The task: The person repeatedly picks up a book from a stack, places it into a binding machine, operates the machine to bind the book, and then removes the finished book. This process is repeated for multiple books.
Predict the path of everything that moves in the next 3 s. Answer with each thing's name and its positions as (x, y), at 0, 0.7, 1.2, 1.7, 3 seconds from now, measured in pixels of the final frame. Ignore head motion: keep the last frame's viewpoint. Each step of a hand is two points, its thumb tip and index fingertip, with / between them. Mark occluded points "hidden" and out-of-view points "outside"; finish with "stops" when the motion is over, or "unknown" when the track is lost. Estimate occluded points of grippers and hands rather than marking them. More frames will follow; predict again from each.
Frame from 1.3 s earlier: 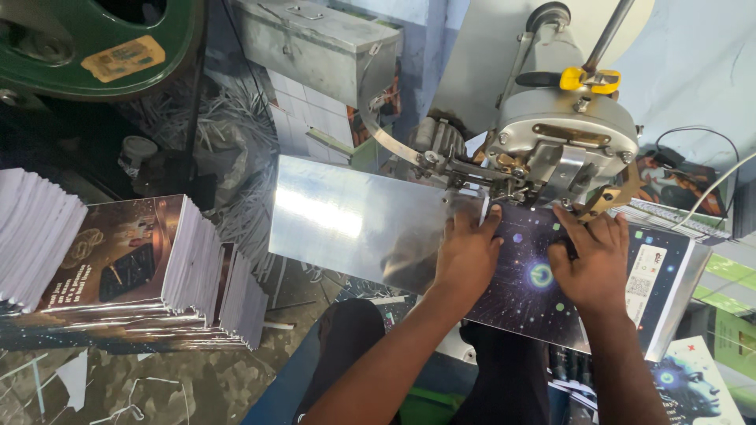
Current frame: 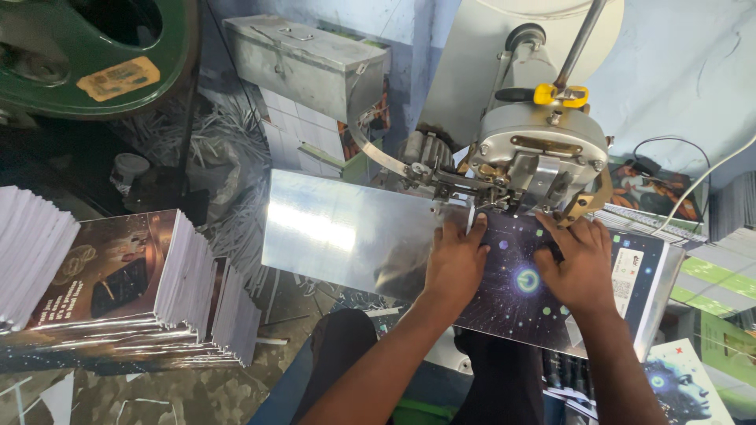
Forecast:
book with purple galaxy and face cover: (556, 284) (569, 285) (585, 293) (667, 300) (653, 307)
left hand: (486, 250)/(482, 217) (495, 255)/(495, 217) (511, 267)/(509, 223) (624, 309)/(595, 308) (587, 273)/(583, 275)
right hand: (541, 252)/(540, 214) (562, 253)/(566, 217) (601, 274)/(604, 221) (696, 311)/(703, 268) (584, 364)/(607, 318)

